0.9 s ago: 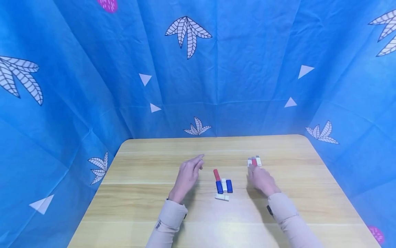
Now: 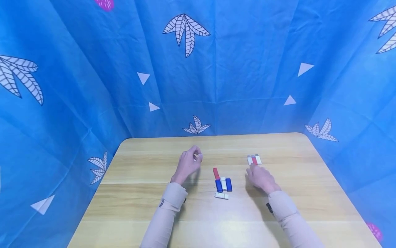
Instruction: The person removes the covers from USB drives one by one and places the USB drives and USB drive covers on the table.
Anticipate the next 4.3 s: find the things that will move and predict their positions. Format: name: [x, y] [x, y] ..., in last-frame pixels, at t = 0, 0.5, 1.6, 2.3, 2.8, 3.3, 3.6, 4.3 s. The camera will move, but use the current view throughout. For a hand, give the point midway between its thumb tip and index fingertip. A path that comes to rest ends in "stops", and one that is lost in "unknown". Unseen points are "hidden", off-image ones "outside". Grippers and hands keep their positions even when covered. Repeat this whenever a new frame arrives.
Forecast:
left hand: [199, 156] [205, 158] [207, 164] [204, 166] [198, 157] [179, 162] [182, 168] [188, 168]
right hand: [246, 169] [245, 167] [243, 169] [240, 172] [232, 174] [223, 181] [221, 185] [222, 185]

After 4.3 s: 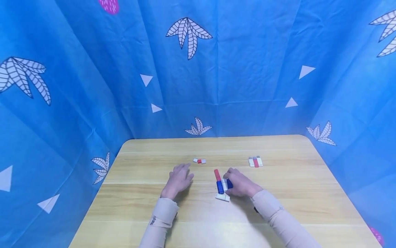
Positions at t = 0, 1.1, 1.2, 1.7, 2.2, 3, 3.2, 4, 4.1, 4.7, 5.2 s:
white USB drive: [225, 185] [225, 171] [225, 170] [220, 168] [218, 170] [219, 166] [220, 168] [247, 161] [246, 156] [249, 155] [247, 160]
white USB cover: hidden hidden hidden hidden hidden [216, 162] [215, 163] [184, 143] [189, 144] [198, 149] [200, 152]
left hand: [189, 169] [197, 160] [199, 159] [213, 159] [216, 163] [217, 166] [217, 166] [184, 145] [187, 146] [196, 148] [198, 152]
right hand: [223, 187] [223, 172] [222, 171] [218, 169] [216, 168] [216, 173] [217, 173] [243, 165] [243, 161] [248, 161] [247, 167]

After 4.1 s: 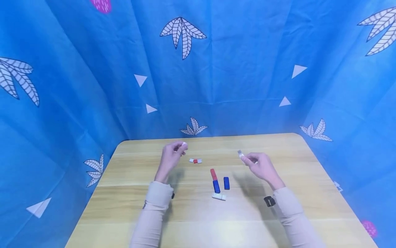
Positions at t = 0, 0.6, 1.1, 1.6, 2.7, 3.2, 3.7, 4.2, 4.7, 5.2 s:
white USB cover: [184, 144] [194, 148] [196, 152] [194, 151] [203, 154] [206, 158] [205, 160] stops
left hand: [183, 146] [192, 148] [194, 152] [193, 152] [202, 156] [204, 161] [202, 162] [200, 162] [198, 153] [180, 157]
right hand: [239, 160] [244, 160] [242, 166] [243, 169] [240, 167] [235, 174] [234, 177] [234, 178] [229, 180] [224, 186]

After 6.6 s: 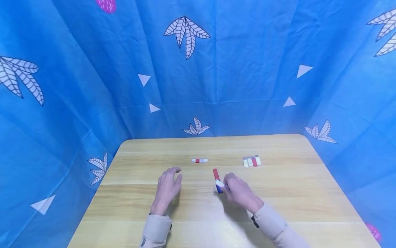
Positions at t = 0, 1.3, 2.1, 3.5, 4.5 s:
white USB drive: [220, 184] [224, 171] [226, 170] [226, 164] [225, 169]
left hand: [179, 173] [217, 165] [217, 169] [221, 169] [222, 168]
right hand: [221, 190] [222, 173] [223, 174] [223, 168] [221, 175]

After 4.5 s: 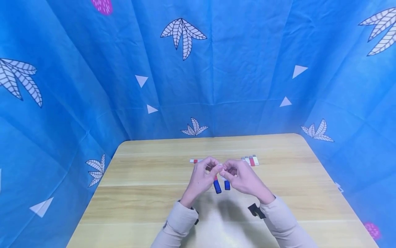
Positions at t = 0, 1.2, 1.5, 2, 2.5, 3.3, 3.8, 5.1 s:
white USB drive: [222, 168] [240, 175] [245, 156] [241, 151] [238, 158] [237, 163] stops
white USB cover: hidden hidden [179, 147] [185, 153] [191, 157] [196, 155] [201, 151] [208, 160]
right hand: [218, 175] [238, 182] [243, 160] [238, 152] [236, 159] [239, 164] [240, 160] [242, 157]

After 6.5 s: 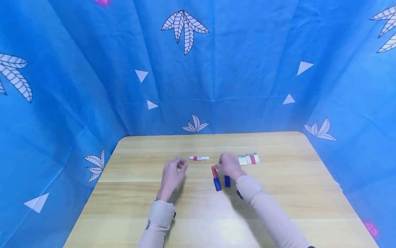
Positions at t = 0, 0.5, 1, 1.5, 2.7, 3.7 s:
red USB drive: [214, 172] [214, 170] [216, 164] [219, 153] [220, 157] [218, 162]
left hand: [185, 163] [185, 168] [188, 167] [199, 167] [212, 164] [215, 165]
right hand: [215, 168] [212, 174] [215, 169] [213, 156] [220, 153] [217, 166]

